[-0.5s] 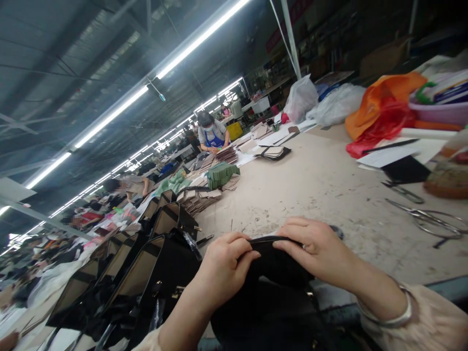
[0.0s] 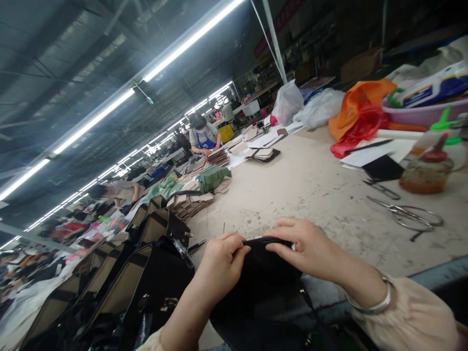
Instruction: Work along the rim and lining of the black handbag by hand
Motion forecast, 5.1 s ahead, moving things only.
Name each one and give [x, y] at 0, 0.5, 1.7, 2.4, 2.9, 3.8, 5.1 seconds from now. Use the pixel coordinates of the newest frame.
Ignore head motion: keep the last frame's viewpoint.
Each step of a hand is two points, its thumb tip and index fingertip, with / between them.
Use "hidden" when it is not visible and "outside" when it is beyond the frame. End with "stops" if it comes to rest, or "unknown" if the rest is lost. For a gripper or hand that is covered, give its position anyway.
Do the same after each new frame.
black handbag: [262, 300] [257, 301] [255, 306] [249, 314] [266, 303] [273, 299] [273, 296]
left hand: [245, 248]/[243, 258] [243, 249]/[243, 257] [244, 257]/[243, 268] [243, 268]/[243, 280] [250, 245]/[248, 254] [253, 238]/[249, 249] [244, 237]/[238, 249]
right hand: [270, 245]/[262, 241] [260, 248]/[257, 247] [261, 247]/[255, 245] [259, 251]/[257, 254] [276, 240]/[283, 248] [271, 241]/[273, 244] [272, 236]/[283, 246]

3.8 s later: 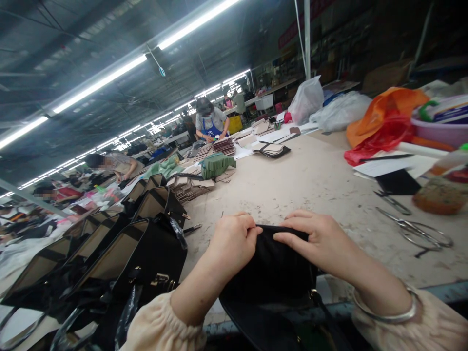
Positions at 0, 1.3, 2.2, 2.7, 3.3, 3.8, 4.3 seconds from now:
black handbag: [274, 291] [275, 287] [281, 298] [295, 290] [303, 300] [299, 301] [295, 300]
left hand: [259, 228]/[254, 238] [249, 225]/[243, 236] [259, 235]/[255, 249] [245, 272]/[254, 214] [268, 234]/[276, 220] [272, 225]/[279, 222] [268, 229]/[271, 227]
right hand: [280, 234]/[281, 237] [282, 229]/[290, 241] [279, 237]/[284, 248] [299, 230]/[303, 242] [305, 229]/[310, 237] [303, 229]/[308, 239] [301, 231]/[308, 241]

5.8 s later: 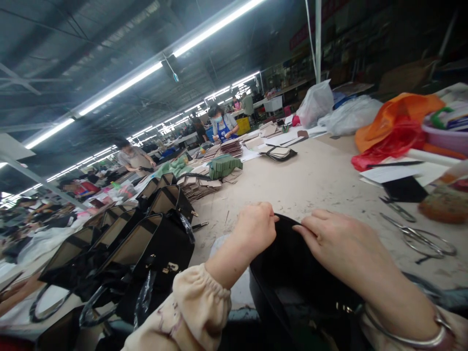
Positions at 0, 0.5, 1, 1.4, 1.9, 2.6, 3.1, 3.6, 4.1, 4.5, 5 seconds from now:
black handbag: [301, 292] [310, 308] outside outside outside outside outside outside outside outside outside
left hand: [274, 216]/[271, 220] [273, 226]/[273, 225] [265, 272]/[256, 238] [236, 274]/[249, 253] [252, 263]/[262, 250] [268, 250]/[266, 252] [260, 246]/[258, 249] [262, 258]/[253, 246] [250, 263]/[247, 243] [246, 263]/[244, 244] [245, 260]/[250, 255]
right hand: [300, 228]/[310, 237] [289, 230]/[298, 235] [282, 253]/[291, 256] [284, 267]/[298, 271] [290, 258]/[302, 263] [288, 254]/[297, 259] [277, 246]/[282, 249] [278, 245]/[281, 250] [268, 249]/[272, 250] [264, 249]/[268, 252] [265, 253]/[268, 254]

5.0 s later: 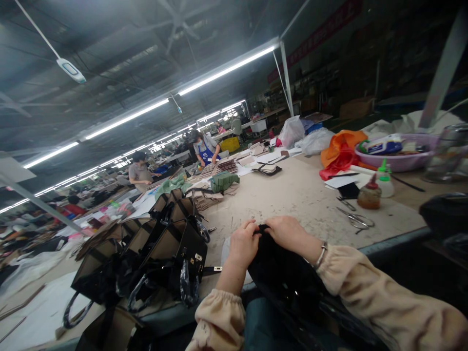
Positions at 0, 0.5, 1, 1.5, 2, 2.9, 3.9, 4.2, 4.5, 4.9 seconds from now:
black handbag: [288, 283] [287, 280] [289, 277] [274, 276] [279, 274] [266, 271] [274, 268] [274, 268] [274, 268] [269, 268]
left hand: [256, 235]/[260, 230] [256, 231]/[258, 233] [259, 246]/[252, 234] [241, 234]/[242, 234] [249, 246]/[244, 242] [241, 234]/[241, 225] [254, 226]/[257, 222] [255, 225]/[257, 224] [255, 225]/[256, 224] [246, 227]/[246, 218]
right hand: [268, 229]/[269, 231] [267, 227]/[269, 231] [267, 224]/[270, 227] [264, 224]/[268, 226] [266, 222]/[270, 224] [263, 224]/[267, 226] [262, 223]/[267, 225] [261, 223]/[266, 225] [261, 223]/[260, 222] [259, 222]/[259, 223]

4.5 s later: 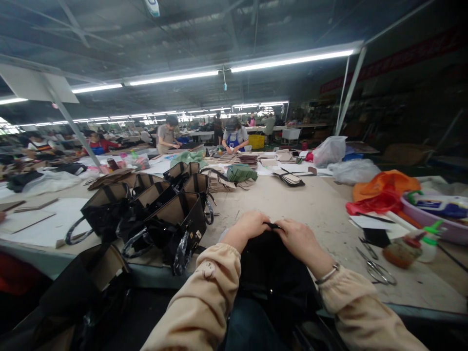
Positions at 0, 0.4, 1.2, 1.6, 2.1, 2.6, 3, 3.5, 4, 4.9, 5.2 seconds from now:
left hand: [269, 229]/[270, 228] [258, 226]/[262, 217] [260, 226]/[263, 224] [260, 225]/[264, 225] [261, 226]/[265, 226] [262, 225]/[263, 228] [260, 224]/[263, 224] [259, 224]/[263, 222] [260, 223]/[262, 224] [260, 224]/[260, 226] [261, 226]/[260, 228]

